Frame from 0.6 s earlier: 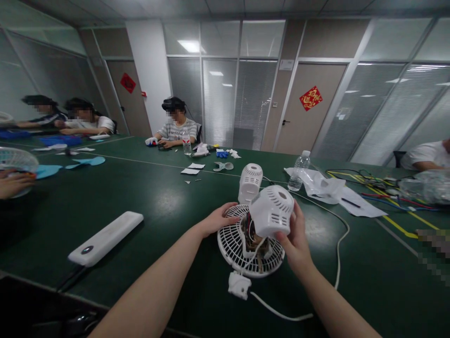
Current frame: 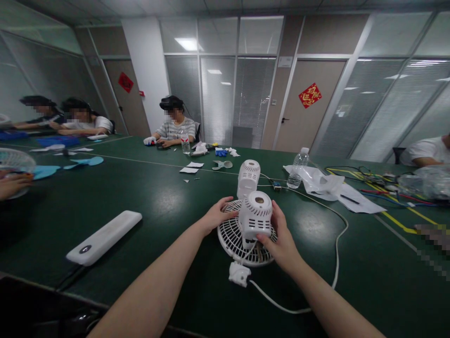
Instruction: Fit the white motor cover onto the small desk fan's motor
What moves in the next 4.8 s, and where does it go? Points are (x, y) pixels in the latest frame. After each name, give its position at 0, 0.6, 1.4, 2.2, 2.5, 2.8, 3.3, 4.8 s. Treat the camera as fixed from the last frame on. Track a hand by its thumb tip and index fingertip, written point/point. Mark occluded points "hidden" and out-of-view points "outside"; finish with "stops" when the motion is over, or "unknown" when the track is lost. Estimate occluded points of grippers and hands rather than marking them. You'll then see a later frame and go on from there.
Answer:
left hand: (238, 212)/(233, 198) (237, 207)/(232, 196) (250, 243)/(243, 194) (250, 235)/(241, 192) (249, 237)/(244, 195) (248, 238)/(242, 194) (247, 240)/(243, 195) (247, 234)/(243, 196)

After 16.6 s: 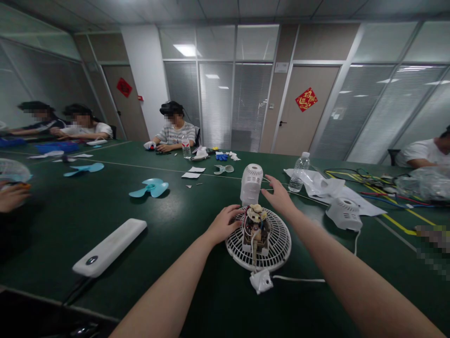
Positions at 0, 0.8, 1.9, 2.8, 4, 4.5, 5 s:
white vented motor cover: (251, 183) (255, 181) hidden (253, 179) (265, 214) (266, 217) (268, 219)
desk fan motor with white grille: (258, 237) (260, 237) hidden (259, 237) (260, 248) stops
left hand: (242, 221)/(245, 212) (253, 239)/(249, 206) unknown
right hand: (263, 190)/(265, 175) (257, 181)/(263, 166) unknown

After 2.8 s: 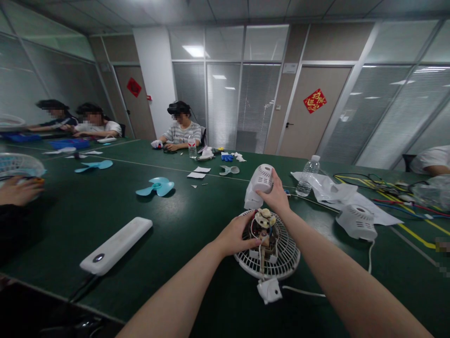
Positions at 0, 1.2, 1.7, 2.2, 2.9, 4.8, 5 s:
white vented motor cover: (262, 182) (274, 220) (275, 223) (278, 226) (276, 229) hidden (273, 228)
desk fan motor with white grille: (267, 244) (271, 257) stops
left hand: (262, 243)/(259, 211) (274, 244)/(263, 215) (269, 251)/(258, 206) (271, 252)/(262, 208) (270, 259)/(263, 210) unknown
right hand: (260, 190)/(274, 169) (273, 239)/(298, 206) (275, 242)/(297, 209) (277, 246)/(298, 209) (276, 254)/(289, 217) unknown

